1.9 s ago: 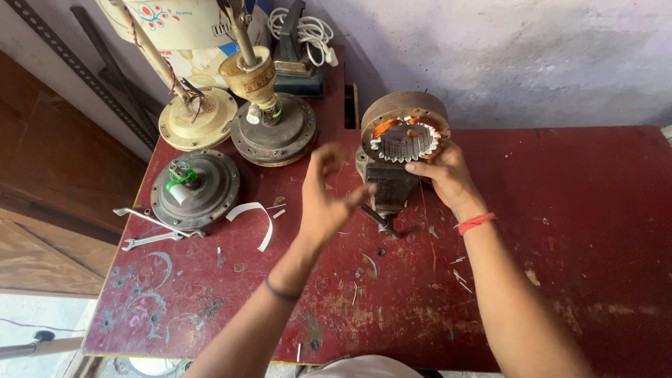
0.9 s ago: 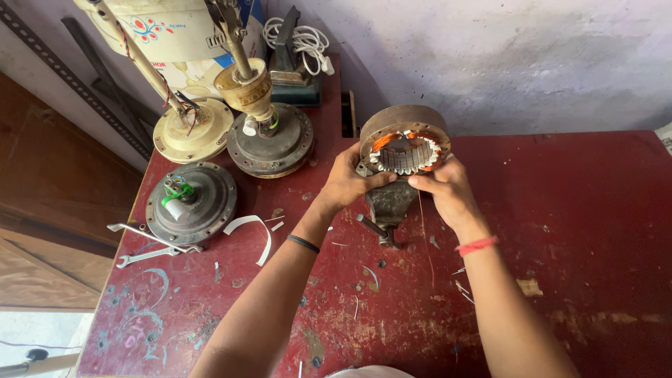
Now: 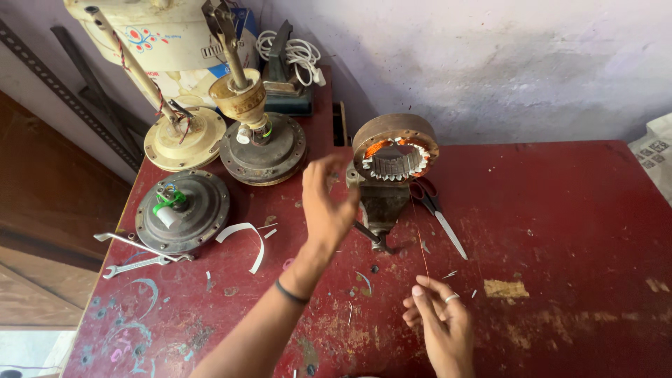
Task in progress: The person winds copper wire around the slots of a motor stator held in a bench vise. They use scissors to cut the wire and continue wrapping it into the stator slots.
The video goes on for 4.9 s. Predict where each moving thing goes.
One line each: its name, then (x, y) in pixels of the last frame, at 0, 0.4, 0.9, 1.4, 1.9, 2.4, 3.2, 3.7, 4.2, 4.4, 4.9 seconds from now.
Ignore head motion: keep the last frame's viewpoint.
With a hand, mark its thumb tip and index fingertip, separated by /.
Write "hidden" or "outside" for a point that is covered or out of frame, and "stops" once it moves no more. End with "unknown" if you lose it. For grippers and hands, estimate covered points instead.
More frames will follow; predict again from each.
thin copper wire strand: (422, 247) (411, 253) (410, 191) (403, 177) (389, 181) (388, 178) (388, 182) (387, 182) (401, 178) (399, 179) (393, 178)
left hand: (353, 186)/(342, 159) (403, 234)/(408, 219) (397, 215)/(398, 207) (384, 194)/(376, 190) (344, 114)/(373, 136) (369, 113)/(394, 135) (348, 154)/(374, 156) (385, 185)/(388, 157) (384, 184)/(379, 149) (388, 186)/(377, 149) (388, 181)/(378, 148)
right hand: (420, 290)/(417, 280) (419, 299)/(414, 292) (430, 184)/(431, 177) (411, 157)/(418, 153) (406, 150)/(415, 145) (394, 159)/(407, 150) (383, 188)/(386, 185) (382, 187)/(385, 188) (402, 183)/(403, 183) (402, 181)/(404, 183) (396, 181)/(399, 184)

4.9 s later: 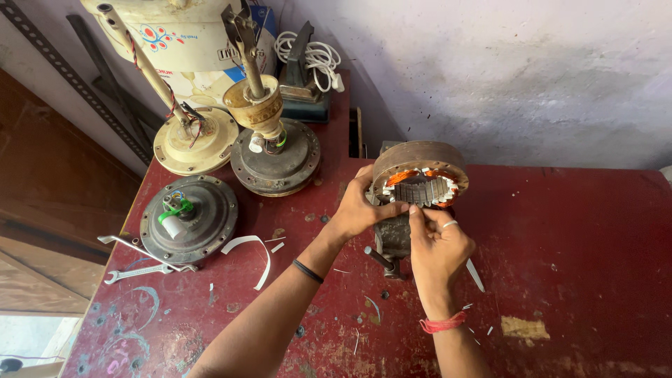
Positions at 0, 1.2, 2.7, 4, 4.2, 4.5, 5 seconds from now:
thin copper wire strand: (413, 206) (427, 210) (426, 208) (426, 210) (428, 210) (428, 208) (428, 214)
left hand: (406, 210)/(398, 170) (407, 216)/(398, 162) (406, 216)/(404, 170) (401, 215)/(404, 173) (400, 215)/(404, 173) (399, 215)/(404, 176) (400, 216)/(405, 183)
right hand: (415, 210)/(418, 212) (430, 215)/(430, 228) (426, 217)/(430, 220) (428, 215)/(431, 221) (430, 214)/(432, 220) (431, 212)/(433, 220) (426, 220)/(426, 231)

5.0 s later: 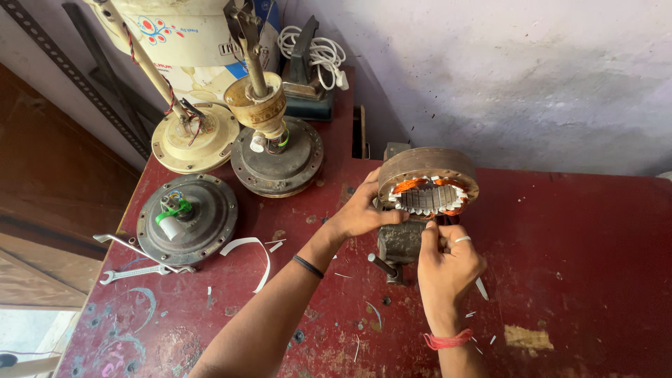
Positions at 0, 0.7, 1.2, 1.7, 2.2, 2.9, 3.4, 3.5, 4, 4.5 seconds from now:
thin copper wire strand: (433, 218) (436, 245) (436, 245) (436, 245) (435, 231) (433, 212) (433, 211) (432, 210) hidden hidden
left hand: (404, 220)/(409, 185) (404, 218)/(410, 182) (403, 215)/(408, 173) (403, 217)/(406, 170) (401, 215)/(403, 168) (403, 215)/(404, 168) (404, 213)/(403, 168) (403, 214)/(403, 168) (402, 215)/(407, 170) (403, 215)/(407, 174)
right hand: (431, 225)/(431, 236) (425, 215)/(435, 174) (426, 216)/(433, 182) (424, 214)/(428, 188) (424, 213)/(454, 184) (425, 213)/(462, 201) (429, 214)/(461, 210) (428, 212)/(452, 212) (396, 233)/(412, 214) (402, 232)/(412, 214)

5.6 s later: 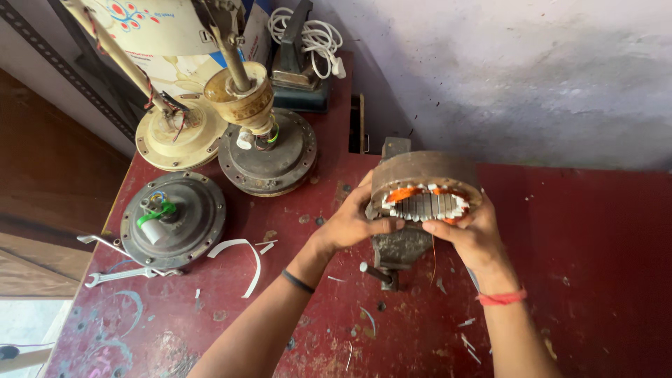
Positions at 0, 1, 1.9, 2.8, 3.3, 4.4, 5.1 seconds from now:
red and black scissors: (472, 279) (451, 248) (485, 119) (489, 114) (464, 116) (411, 117) (454, 146)
left hand: (401, 227)/(409, 189) (396, 226)/(395, 169) (401, 225)/(398, 168) (400, 226)/(394, 166) (400, 227)/(398, 171) (398, 228)/(403, 189) (397, 231)/(404, 190)
right hand: (429, 226)/(438, 186) (462, 283)/(468, 274) (440, 157)/(440, 154) (436, 169)/(433, 164) (424, 169)/(426, 174) (417, 166)/(418, 164) (453, 161)/(445, 169)

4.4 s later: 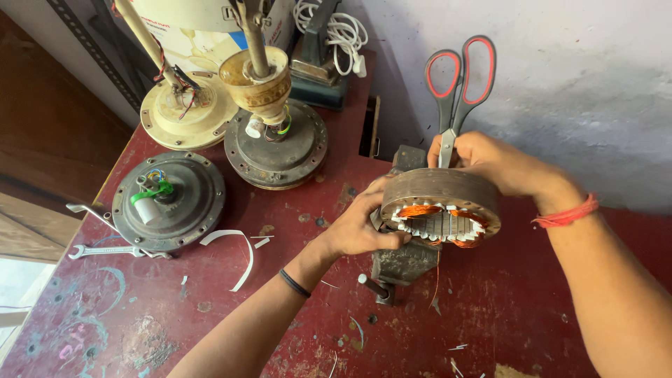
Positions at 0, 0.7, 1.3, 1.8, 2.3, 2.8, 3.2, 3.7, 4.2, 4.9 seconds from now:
red and black scissors: (452, 128) (486, 167) (510, 330) outside stops
thin copper wire strand: (438, 275) (438, 275) (438, 275) (438, 275) (438, 275) (438, 275) (435, 253) (423, 296) (410, 349) (438, 285)
left hand: (405, 240)/(415, 200) (404, 243)/(416, 202) (404, 238)/(416, 204) (406, 236)/(418, 196) (405, 235)/(417, 193) (407, 245)/(419, 195) (422, 244)/(421, 196) (423, 245)/(425, 195) (399, 315)/(432, 303) (412, 310)/(421, 297)
right hand: (435, 179)/(435, 176) (470, 178)/(460, 185) (469, 322)/(466, 323) (455, 267)/(492, 200) (433, 245)/(449, 205) (433, 261)/(463, 217) (431, 269)/(434, 263) (412, 362)/(407, 356) outside (469, 295)/(474, 292)

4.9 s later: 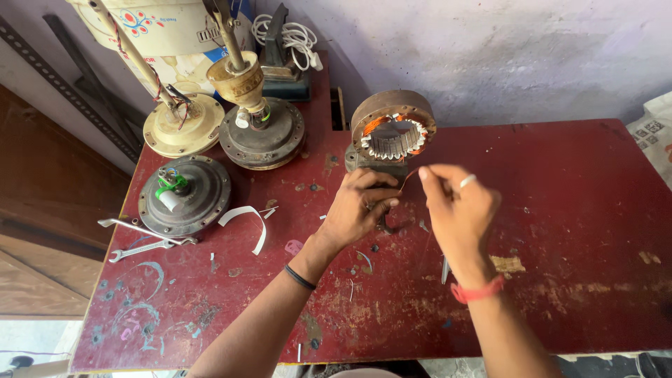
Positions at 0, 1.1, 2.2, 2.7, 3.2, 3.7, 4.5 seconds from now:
thin copper wire strand: (407, 178) (399, 152) (416, 158) (407, 161) (410, 158) (406, 157) (409, 152)
left hand: (395, 205)/(399, 193) (336, 116)/(354, 115) (349, 106)/(377, 118) (369, 155)/(379, 134) (391, 157)/(383, 130) (386, 163)/(387, 136) (386, 165)/(375, 126)
right hand: (425, 170)/(430, 169) (404, 149)/(410, 150) (415, 170)/(414, 172) (406, 169)/(403, 177) (407, 168)/(405, 177) (403, 166)/(401, 170) (408, 160)/(402, 175)

